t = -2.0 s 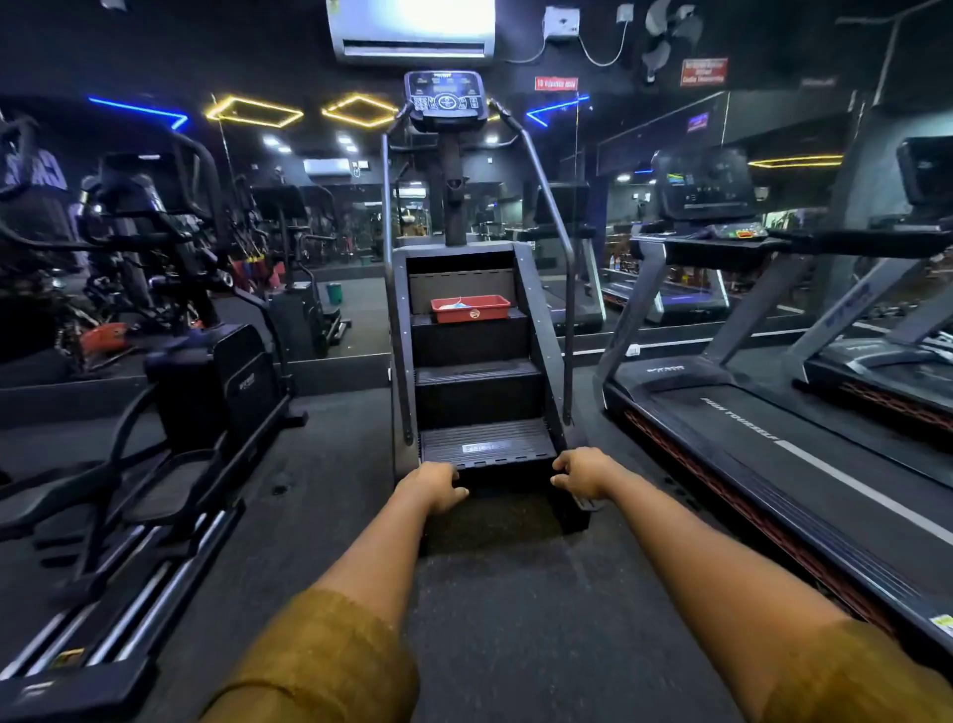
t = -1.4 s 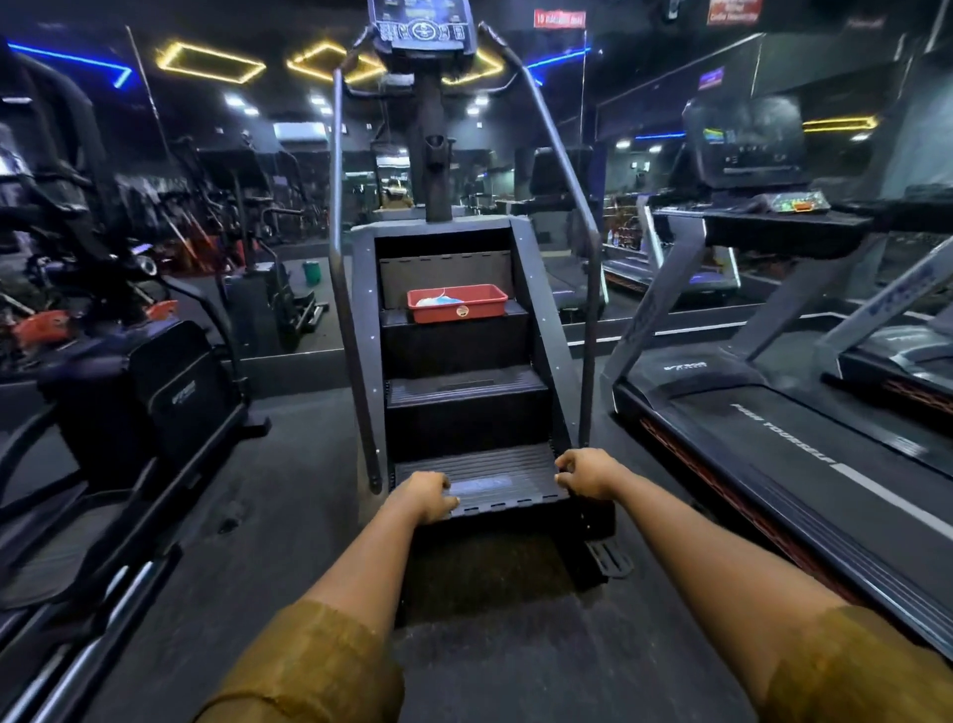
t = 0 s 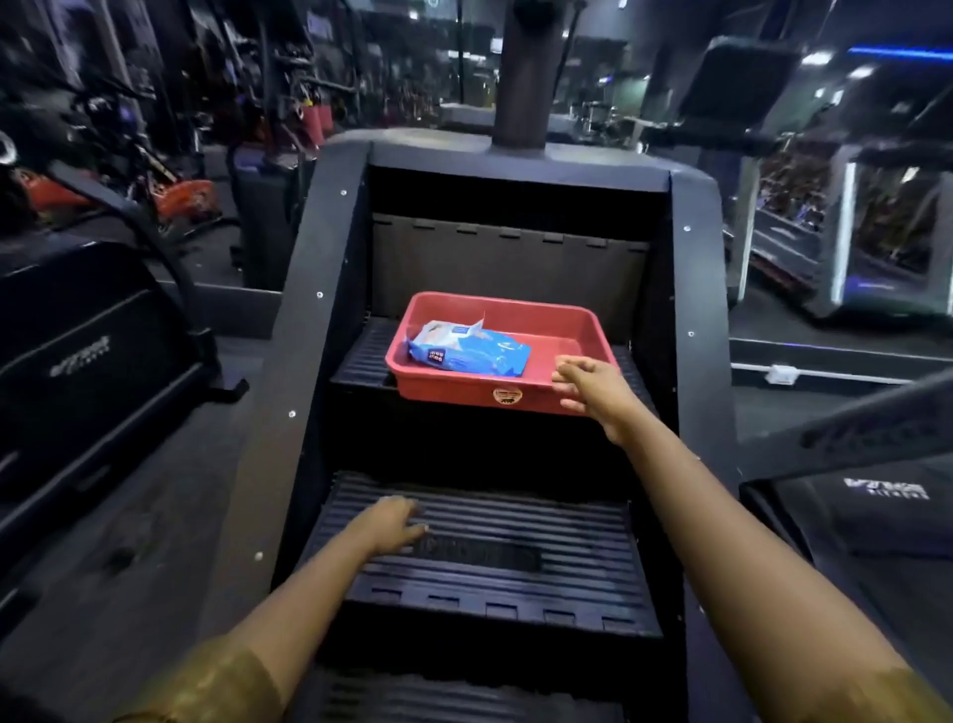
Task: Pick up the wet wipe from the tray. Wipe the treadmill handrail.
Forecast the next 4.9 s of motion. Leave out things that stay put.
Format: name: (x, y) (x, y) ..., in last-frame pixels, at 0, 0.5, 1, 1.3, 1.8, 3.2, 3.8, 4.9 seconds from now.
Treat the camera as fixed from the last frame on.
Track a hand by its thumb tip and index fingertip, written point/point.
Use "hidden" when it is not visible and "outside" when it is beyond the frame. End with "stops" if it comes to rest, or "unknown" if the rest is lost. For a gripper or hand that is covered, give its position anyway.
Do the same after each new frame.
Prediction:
white wet wipe: hidden (492, 333) (498, 326) (535, 354) (606, 669) outside outside outside
left hand: (426, 524)/(417, 508) (405, 498)/(396, 484) (424, 498)/(418, 485) (436, 506)/(429, 492) (440, 694)/(445, 660) outside outside outside
right hand: (560, 369)/(553, 363) (487, 341)/(494, 341) (510, 326)/(512, 327) (553, 353)/(553, 341) (624, 663)/(618, 636) outside outside outside

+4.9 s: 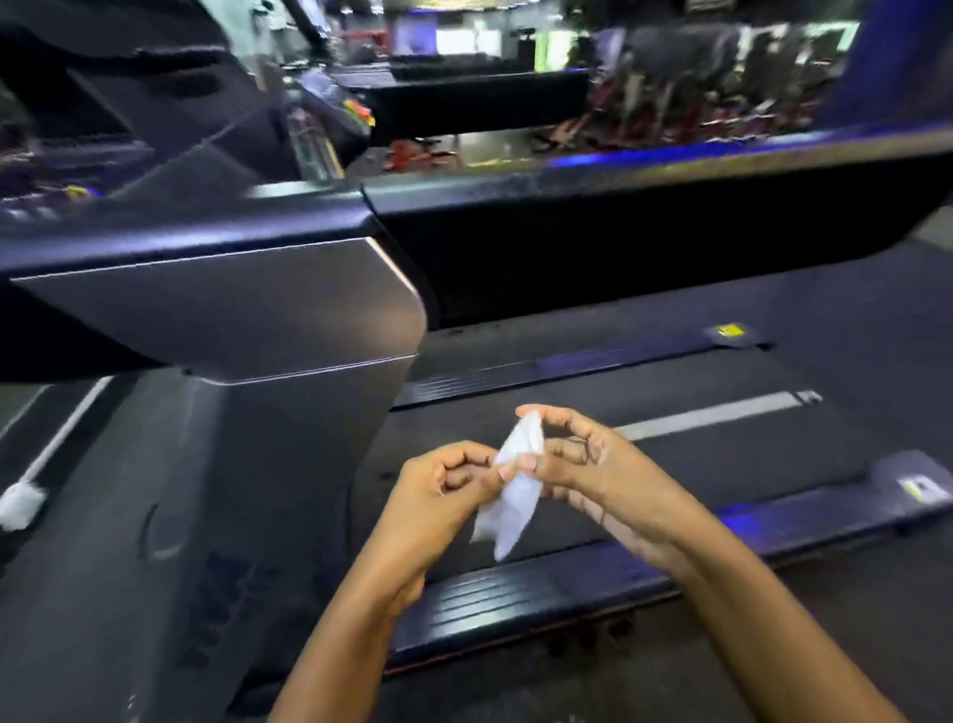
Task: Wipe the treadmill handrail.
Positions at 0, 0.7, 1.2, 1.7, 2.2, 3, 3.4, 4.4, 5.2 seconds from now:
white wet wipe: (514, 484) (495, 517) (518, 515) (538, 500) (527, 479) (513, 255) (461, 161) (479, 165) (609, 164)
left hand: (513, 468)/(511, 476) (491, 513)/(504, 465) (508, 478)/(515, 468) (540, 482)/(559, 441) (510, 439)/(510, 420) (349, 230)/(337, 144) (342, 258)/(350, 173) (340, 270)/(345, 175) (390, 242)/(422, 157)
right hand: (504, 472)/(510, 421) (526, 494)/(514, 474) (546, 455)/(538, 454) (553, 480)/(570, 441) (529, 448)/(528, 430) (514, 243)/(507, 212) (478, 173)/(455, 115) (548, 174)/(488, 142) (645, 236)/(620, 150)

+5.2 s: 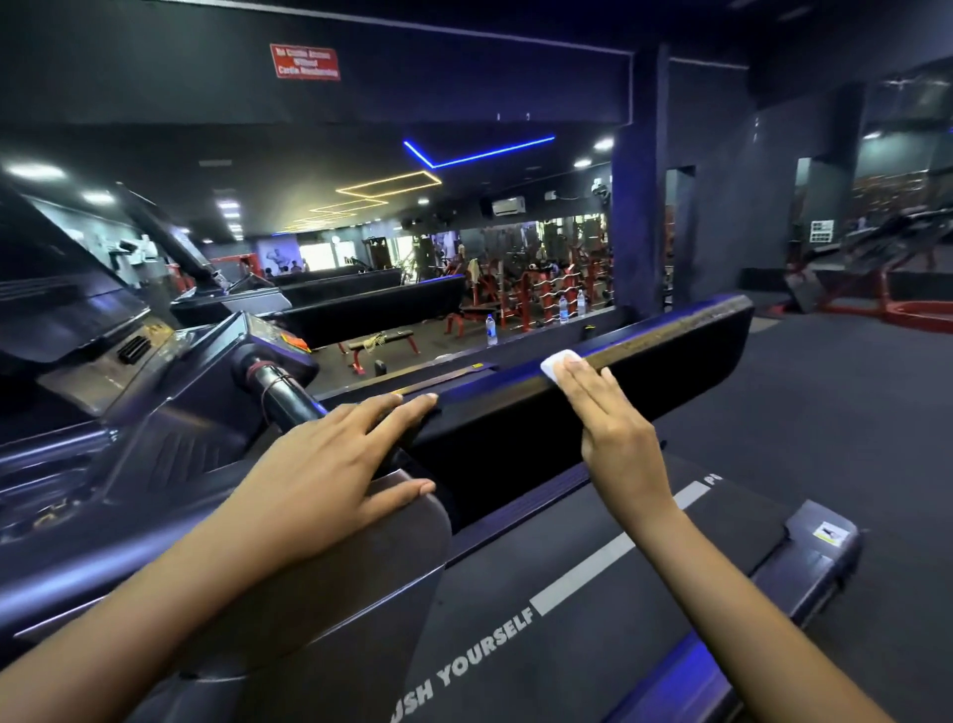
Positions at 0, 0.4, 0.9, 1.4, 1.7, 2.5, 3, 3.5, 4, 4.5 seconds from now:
white wet wipe: (560, 365) (542, 372) (492, 372) (592, 334) (592, 348) (627, 326) (603, 335) (651, 323) (704, 295) (722, 292)
left hand: (439, 471)/(432, 392) (469, 481)/(463, 388) (473, 480)/(463, 389) (482, 471)/(479, 378) (588, 395)/(573, 313) (623, 406)/(618, 328) (633, 380)/(621, 317) (645, 372)/(651, 312) (650, 373)/(656, 309) (652, 373)/(658, 309)
right hand: (602, 409)/(567, 357) (584, 415)/(555, 366) (531, 390)/(490, 368) (626, 358)/(580, 326) (630, 392)/(598, 343) (670, 347)/(624, 324) (657, 345)/(610, 325) (693, 361)/(655, 323) (727, 321)/(698, 293) (756, 313)/(721, 287)

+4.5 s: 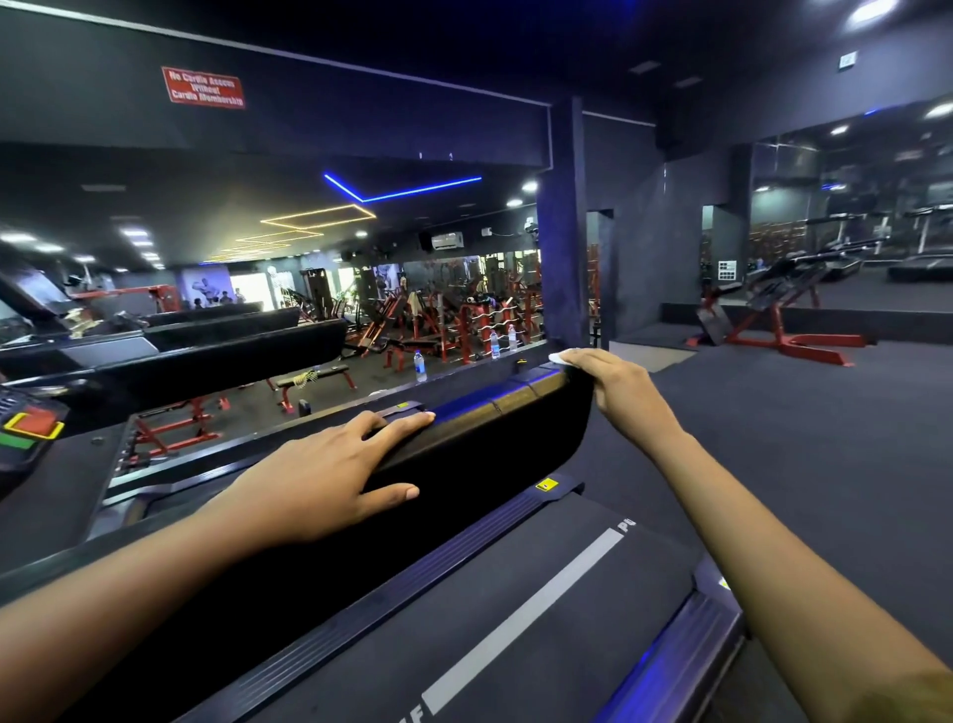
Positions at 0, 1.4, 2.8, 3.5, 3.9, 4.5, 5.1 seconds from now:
white wet wipe: (561, 358) (531, 470) (472, 467) (488, 511) (517, 443) (464, 474) (364, 532)
left hand: (429, 486)/(446, 395) (434, 487)/(443, 396) (428, 485)/(439, 397) (426, 483)/(439, 399) (393, 497)/(408, 398) (293, 545)/(323, 436) (293, 550)/(323, 438)
right hand: (598, 382)/(560, 352) (543, 516)/(523, 466) (471, 507)/(457, 462) (484, 552)/(472, 507) (521, 464)/(518, 422) (484, 504)/(478, 457) (411, 560)/(391, 509)

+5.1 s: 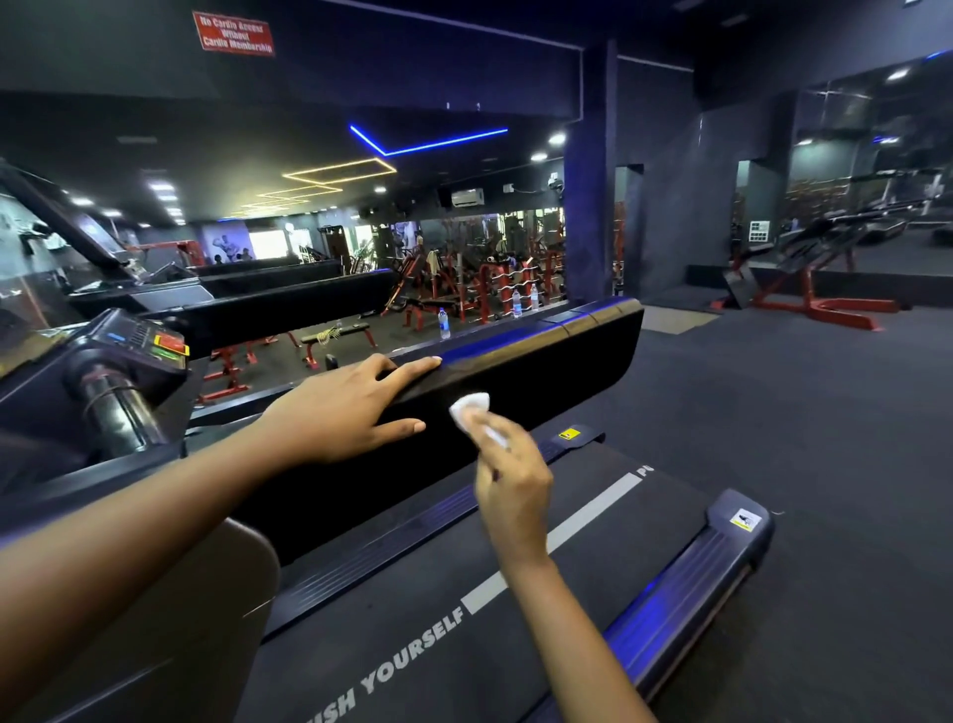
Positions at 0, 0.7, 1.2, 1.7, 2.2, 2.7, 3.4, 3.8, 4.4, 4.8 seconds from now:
white wet wipe: (472, 413) (458, 466) (504, 385) (494, 342) (319, 423) (381, 433) (403, 492) (365, 464) (303, 412) (322, 488)
left hand: (429, 417)/(444, 339) (427, 417)/(441, 341) (347, 453)/(368, 362) (339, 455)/(363, 369) (134, 544)/(266, 391) (153, 539)/(254, 390) (234, 495)/(263, 392) (227, 502)/(260, 393) (237, 495)/(262, 392) (251, 489)/(275, 384)
right hand: (509, 433)/(491, 398) (452, 496)/(451, 459) (491, 416)/(494, 379) (518, 362)/(494, 329) (359, 470)/(324, 424) (380, 464)/(375, 422) (387, 536)/(391, 488) (361, 494)/(362, 446) (319, 462)/(300, 417) (367, 522)/(344, 483)

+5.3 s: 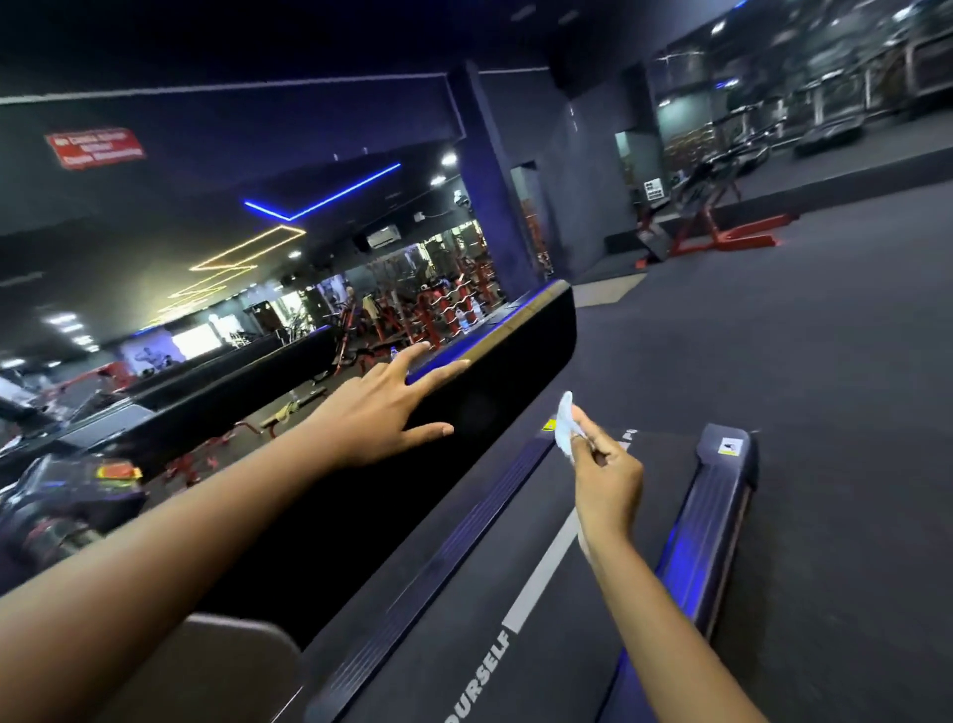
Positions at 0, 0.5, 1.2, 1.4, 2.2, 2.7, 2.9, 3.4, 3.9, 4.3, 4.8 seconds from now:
white wet wipe: (566, 425) (583, 318) (552, 391) (526, 419) (465, 482) (415, 558) (383, 580) (471, 418) (361, 519) (492, 338) (423, 389)
left hand: (454, 425)/(469, 352) (487, 418)/(496, 353) (486, 414)/(498, 356) (485, 415)/(494, 353) (308, 558)/(334, 445) (207, 650)/(264, 501) (205, 652)/(255, 506) (182, 670)/(248, 511) (176, 667)/(244, 505) (240, 614)/(298, 467) (273, 581)/(303, 442)
right hand: (581, 439)/(579, 405) (591, 332)/(581, 307) (557, 403)/(558, 375) (532, 432)/(532, 401) (470, 507)/(463, 466) (425, 580)/(414, 529) (388, 609)/(375, 560) (488, 446)/(473, 401) (380, 562)/(355, 513) (508, 362)/(488, 335) (461, 415)/(419, 384)

